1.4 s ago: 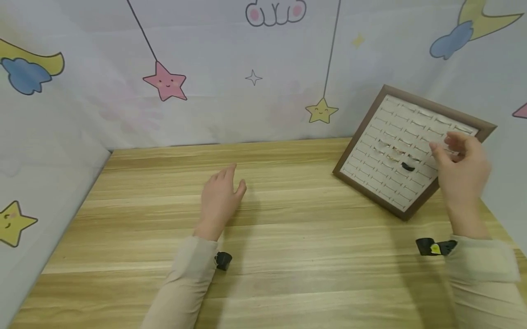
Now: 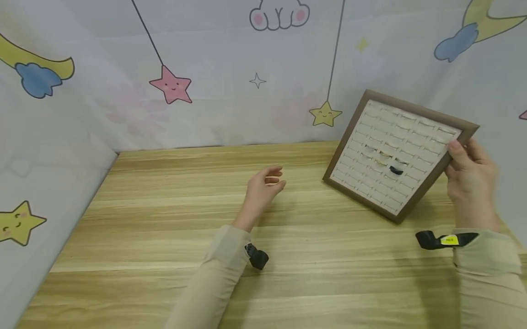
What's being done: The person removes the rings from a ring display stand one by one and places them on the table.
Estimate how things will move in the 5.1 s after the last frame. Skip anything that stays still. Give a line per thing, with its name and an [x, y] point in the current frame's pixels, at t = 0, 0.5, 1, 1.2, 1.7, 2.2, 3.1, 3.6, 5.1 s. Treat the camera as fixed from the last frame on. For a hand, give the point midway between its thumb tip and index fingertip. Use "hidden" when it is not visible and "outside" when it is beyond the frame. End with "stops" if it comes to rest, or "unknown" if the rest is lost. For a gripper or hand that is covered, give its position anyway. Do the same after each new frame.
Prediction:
wood-framed ring display stand: [395, 154] [391, 154] [387, 154] [386, 154] [371, 155] [369, 156] stops
thin silver ring: [371, 148] [367, 148] [364, 149] [362, 149] [348, 153] [350, 153] [276, 142] [237, 159] hidden
thin pale metal ring: [366, 157] [362, 157] [358, 158] [356, 158] hidden hidden [341, 161] stops
gold band ring: [386, 154] [382, 155] [378, 155] [376, 155] [363, 157] [361, 157] stops
thin gold ring: [381, 164] [377, 164] [373, 164] [371, 164] [359, 165] stops
black ring: [396, 171] [392, 170] [389, 170] [387, 170] [376, 170] [373, 171] stops
silver band ring: [402, 162] [398, 162] [394, 161] [392, 161] [379, 161] [376, 162] stops
left hand: [281, 174] [312, 164] [341, 156] [344, 155] [344, 153] [343, 153] [275, 141] [237, 155] [272, 142]

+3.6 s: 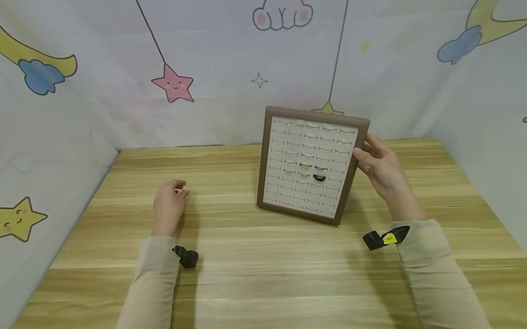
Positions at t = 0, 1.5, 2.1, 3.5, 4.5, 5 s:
thin pale metal ring: [289, 172] [289, 172] [287, 171] [269, 172] [171, 196] [174, 199]
left hand: [185, 185] [216, 166] [280, 171] [265, 172] [170, 190] [173, 195]

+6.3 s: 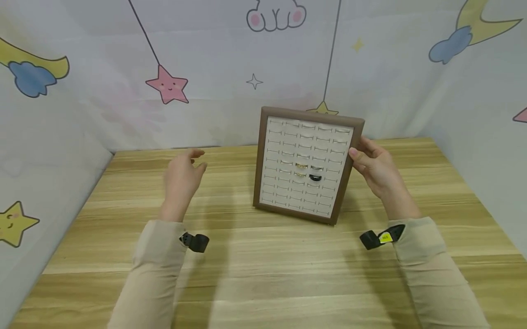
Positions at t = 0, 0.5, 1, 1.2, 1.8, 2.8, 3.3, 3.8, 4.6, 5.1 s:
gold band ring: [301, 166] [301, 167] [301, 166] [301, 166] [301, 166] [238, 159] [187, 172] [161, 198] [158, 206] [158, 206]
left hand: [203, 159] [266, 150] [296, 167] [299, 168] [297, 170] [237, 158] [187, 170] [160, 195] [156, 203] [169, 184]

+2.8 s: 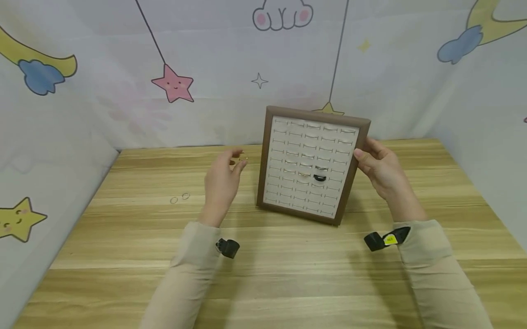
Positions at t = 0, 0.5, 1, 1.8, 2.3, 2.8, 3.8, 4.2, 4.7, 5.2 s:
gold band ring: [243, 159] [192, 171] [166, 197] [163, 204] stops
left hand: [241, 157] [192, 169] [165, 193] [161, 201] [174, 183] [233, 163] [302, 177] [302, 178] [301, 178] [290, 178]

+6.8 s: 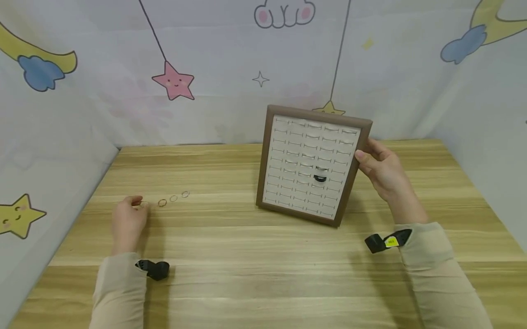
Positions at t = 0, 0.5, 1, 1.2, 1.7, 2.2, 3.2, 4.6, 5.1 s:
black ring: [319, 178] [320, 179] [320, 178] [320, 179] [320, 179] [321, 178] [321, 179] [278, 171] [215, 176]
left hand: [143, 200] [146, 206] [147, 205] [149, 196] [195, 164] [276, 168] [317, 181] [275, 172] [214, 175]

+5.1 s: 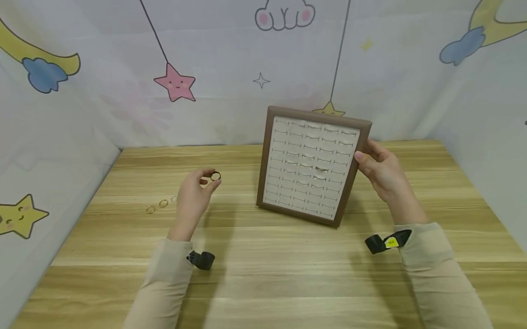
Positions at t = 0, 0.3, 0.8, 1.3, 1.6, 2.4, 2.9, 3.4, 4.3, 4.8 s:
black ring: [216, 176] [181, 183] [140, 206] [134, 217] stops
left hand: [215, 176] [180, 182] [141, 204] [133, 215] [133, 215] [174, 170] [247, 155] [301, 169] [317, 173] [314, 177]

